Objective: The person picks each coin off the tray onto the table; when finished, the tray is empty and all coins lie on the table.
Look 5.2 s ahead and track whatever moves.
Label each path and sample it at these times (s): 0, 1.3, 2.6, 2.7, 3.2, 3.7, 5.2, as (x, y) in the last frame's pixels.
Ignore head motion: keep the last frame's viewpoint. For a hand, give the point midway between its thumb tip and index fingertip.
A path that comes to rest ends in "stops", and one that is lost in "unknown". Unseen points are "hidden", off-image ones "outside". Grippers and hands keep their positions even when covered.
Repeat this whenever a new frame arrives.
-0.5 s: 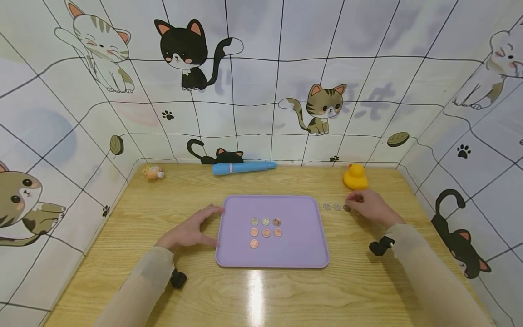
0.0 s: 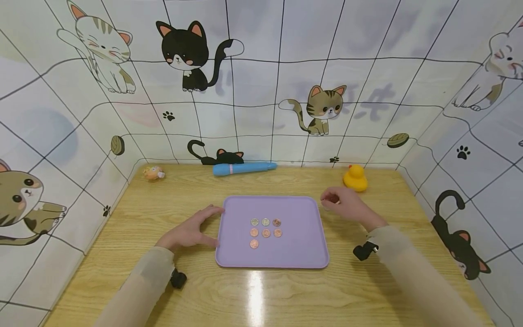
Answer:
copper coin: (277, 223) (276, 221) (278, 221) (278, 221) (277, 219) (285, 216) (331, 216)
right hand: (325, 202) (279, 222) (280, 222) (280, 222) (279, 222) (288, 218) (335, 217)

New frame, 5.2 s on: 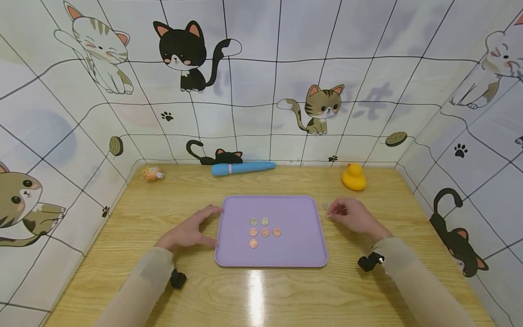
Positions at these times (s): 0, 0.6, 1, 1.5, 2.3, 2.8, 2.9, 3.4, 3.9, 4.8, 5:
right hand: (333, 216) (333, 216) (333, 216) (332, 218) (332, 213) (306, 211) (298, 214) (275, 222) (270, 223) stops

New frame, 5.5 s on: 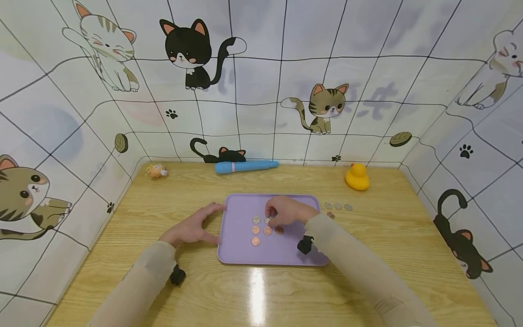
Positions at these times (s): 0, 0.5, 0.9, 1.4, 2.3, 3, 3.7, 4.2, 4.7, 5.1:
silver coin: (268, 220) (268, 220) (269, 219) (269, 219) (271, 217) (311, 209) (336, 214) (341, 218) stops
right hand: (273, 222) (273, 222) (273, 222) (273, 222) (274, 219) (314, 209) (341, 214) stops

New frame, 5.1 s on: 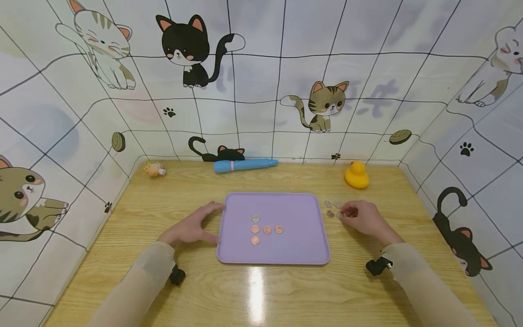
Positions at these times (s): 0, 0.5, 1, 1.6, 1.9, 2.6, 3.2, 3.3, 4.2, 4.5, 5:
right hand: (343, 215) (343, 215) (344, 211) (311, 209) (283, 216) (258, 218) stops

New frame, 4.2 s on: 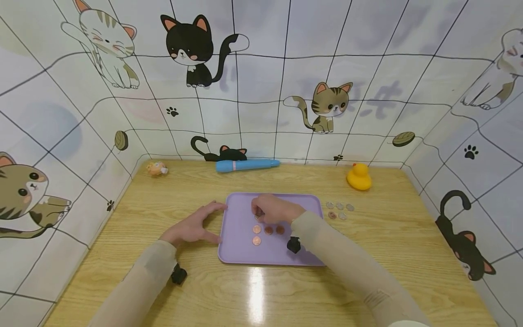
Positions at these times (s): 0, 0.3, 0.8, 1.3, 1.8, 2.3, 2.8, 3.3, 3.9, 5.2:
silver coin: (258, 218) (258, 218) (258, 219) (257, 218) (257, 217) (258, 217) (258, 217) (263, 216) (293, 213) (355, 219)
right hand: (260, 219) (259, 219) (260, 219) (260, 219) (261, 219) (260, 220) (261, 218) (266, 216) (296, 213) (358, 217)

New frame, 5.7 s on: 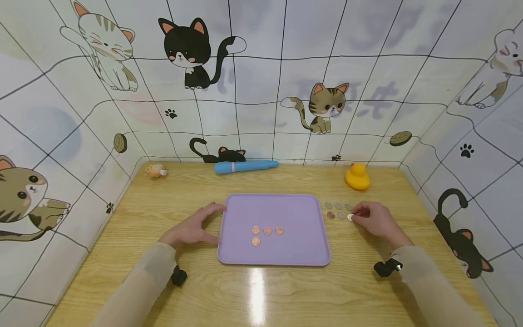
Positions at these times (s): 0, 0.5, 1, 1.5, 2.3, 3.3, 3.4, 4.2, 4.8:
right hand: (355, 216) (354, 216) (354, 216) (354, 202) (296, 224) (282, 231) stops

